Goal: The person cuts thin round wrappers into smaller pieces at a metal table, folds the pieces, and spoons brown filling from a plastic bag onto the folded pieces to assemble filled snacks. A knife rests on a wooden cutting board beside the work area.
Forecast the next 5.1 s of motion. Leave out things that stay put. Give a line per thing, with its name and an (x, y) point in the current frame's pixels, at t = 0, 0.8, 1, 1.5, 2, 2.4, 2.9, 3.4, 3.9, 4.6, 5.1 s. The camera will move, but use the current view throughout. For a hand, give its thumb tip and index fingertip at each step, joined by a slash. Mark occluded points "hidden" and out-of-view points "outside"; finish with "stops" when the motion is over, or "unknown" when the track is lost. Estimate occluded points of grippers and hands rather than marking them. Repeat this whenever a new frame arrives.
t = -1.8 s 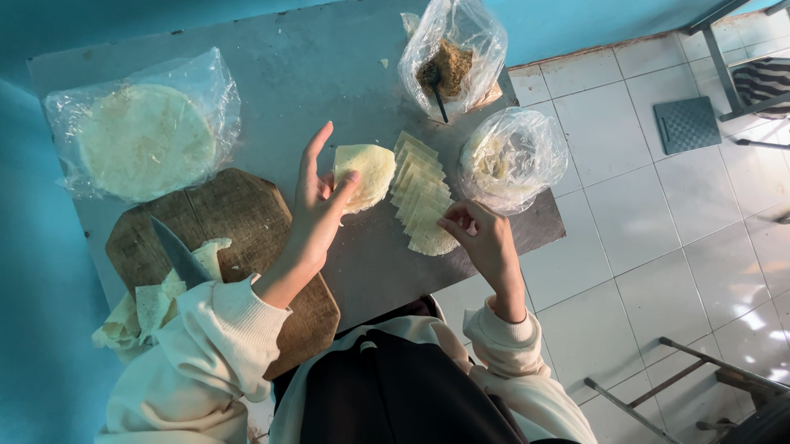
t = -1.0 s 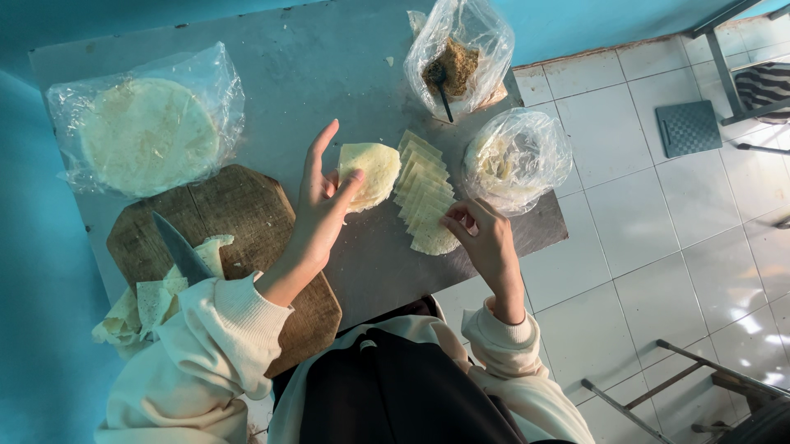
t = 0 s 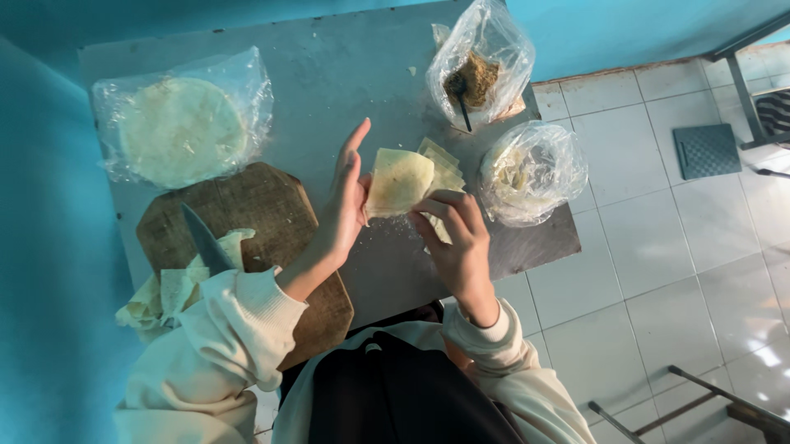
stack of cut wrapper wedges: (393, 185) (304, 231) (279, 246) stops
single wrapper wedge: (405, 178) (448, 234) (460, 230) stops
left hand: (349, 153)/(364, 124) (289, 222)/(260, 170) (272, 239)/(247, 193) (285, 239)/(277, 206) (475, 252)/(461, 204) (470, 235)/(454, 188) (471, 237)/(454, 191) (469, 238)/(454, 192) (455, 232)/(439, 195) (454, 239)/(452, 212) (450, 241)/(446, 217)
right hand: (413, 216)/(421, 203) (444, 232)/(447, 222) (498, 211)/(503, 199) (559, 196)/(564, 187) (535, 182)/(531, 152) (534, 193)/(518, 160) (523, 179)/(514, 151) (525, 177)/(524, 160) (497, 202)/(487, 185) (478, 234)/(457, 202) (489, 213)/(458, 189)

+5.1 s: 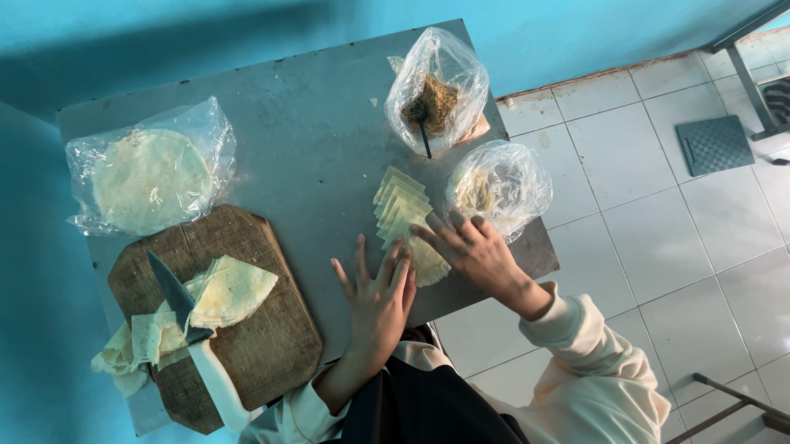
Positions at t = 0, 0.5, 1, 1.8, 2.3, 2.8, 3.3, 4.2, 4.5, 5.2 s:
left hand: (411, 275)/(405, 251) (411, 273)/(404, 251) (411, 273)/(404, 252) (416, 266)/(403, 243) (404, 248)/(392, 215) (401, 249)/(391, 216) (404, 252)/(394, 219) (361, 360)/(376, 343) (378, 246)/(404, 230) (381, 253)/(400, 233)
right hand: (449, 243)/(413, 224) (455, 248)/(421, 227) (443, 246)/(406, 227) (513, 192)/(506, 177) (478, 202)/(470, 182) (484, 199)/(481, 177) (488, 203)/(475, 178) (503, 196)/(492, 193) (461, 223)/(438, 220) (441, 232)/(403, 223)

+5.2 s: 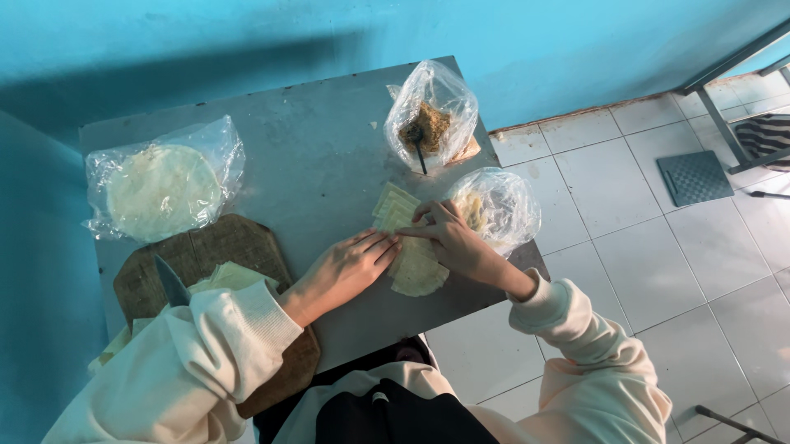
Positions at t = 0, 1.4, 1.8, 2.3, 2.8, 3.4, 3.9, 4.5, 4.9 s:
left hand: (377, 262)/(396, 243) (369, 264)/(394, 244) (369, 263)/(394, 242) (369, 266)/(393, 244) (369, 265)/(393, 244) (371, 269)/(393, 245) (359, 268)/(382, 249) (359, 274)/(379, 252) (358, 276)/(378, 252)
right hand: (435, 243)/(398, 234) (480, 226)/(459, 206) (474, 221)/(466, 207) (479, 224)/(466, 203) (485, 221)/(472, 195) (425, 229)/(399, 217) (433, 234)/(391, 213) (432, 222)/(401, 189) (434, 229)/(386, 204)

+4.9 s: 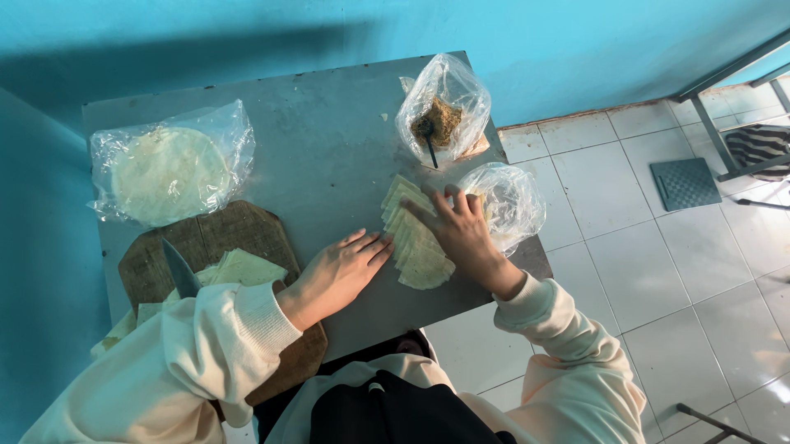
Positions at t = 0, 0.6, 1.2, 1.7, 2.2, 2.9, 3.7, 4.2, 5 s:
wooden cutting board: (222, 302) (222, 302) (222, 302) (212, 308) (197, 306) (190, 304) stops
left hand: (368, 266)/(389, 244) (359, 284)/(389, 251) (189, 349)/(78, 335) (130, 334)/(97, 326) (115, 335)/(108, 324) (426, 269)/(405, 224) (413, 261)/(404, 227) (411, 260)/(403, 228) (404, 258)/(399, 230)
right hand: (444, 223)/(399, 197) (447, 204)/(421, 169) (322, 367)/(317, 271) (304, 373)/(299, 272) (296, 365)/(284, 269) (491, 215)/(476, 191) (492, 214)/(480, 192) (502, 213)/(489, 195) (432, 213)/(402, 199)

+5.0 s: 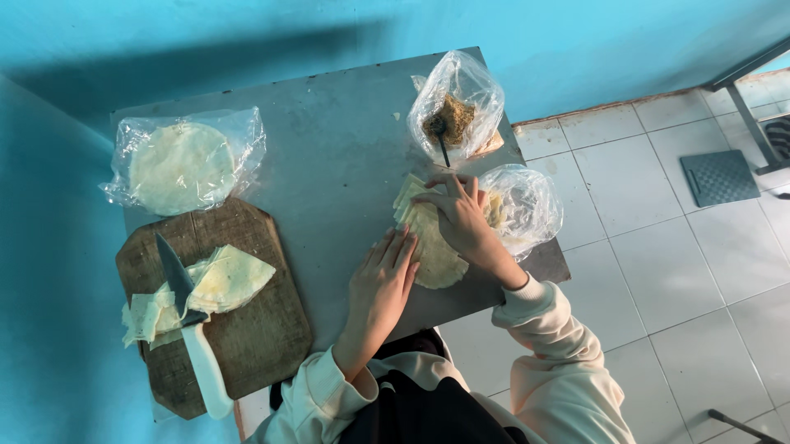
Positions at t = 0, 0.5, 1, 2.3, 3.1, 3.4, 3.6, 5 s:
right hand: (446, 215)/(415, 201) (455, 215)/(421, 180) (512, 227)/(494, 207) (516, 223)/(500, 197) (443, 209)/(418, 184) (441, 212)/(408, 193) (445, 203)/(411, 191) (444, 172)/(410, 145)

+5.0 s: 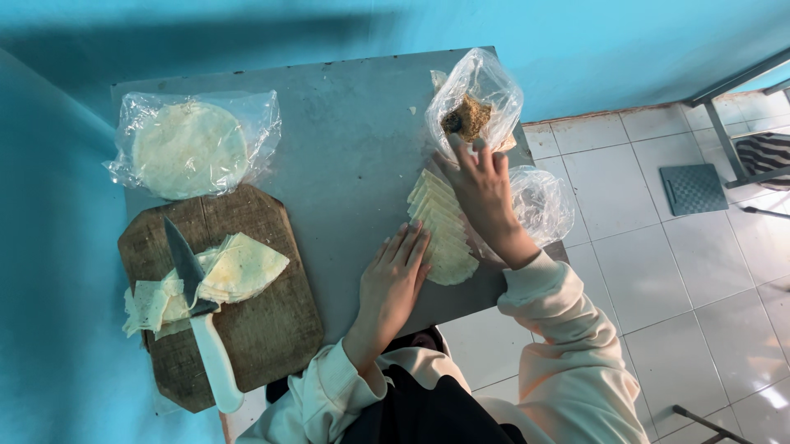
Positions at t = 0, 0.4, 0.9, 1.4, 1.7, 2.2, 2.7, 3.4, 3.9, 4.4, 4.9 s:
single wrapper wedge: (451, 260) (451, 260) (451, 260) (451, 260) (451, 260) (451, 260) (451, 260) (464, 258) (466, 246) (452, 228) (382, 246)
left hand: (428, 263)/(426, 230) (427, 264)/(424, 227) (428, 266)/(425, 228) (428, 267)/(438, 238) (429, 268)/(431, 247) (436, 277)/(421, 267) (440, 276)/(432, 275) (466, 261)/(455, 229) (470, 254)/(448, 212) (451, 239)/(422, 199) (373, 258)/(357, 226)
right hand: (466, 173)/(435, 145) (469, 209)/(445, 202) (482, 237)/(443, 246) (447, 280)/(448, 243) (443, 276)/(452, 238) (495, 237)/(502, 208) (464, 187)/(475, 159) (468, 279)/(488, 233) (489, 254)/(501, 217) (472, 230)/(483, 190) (411, 264)/(393, 230)

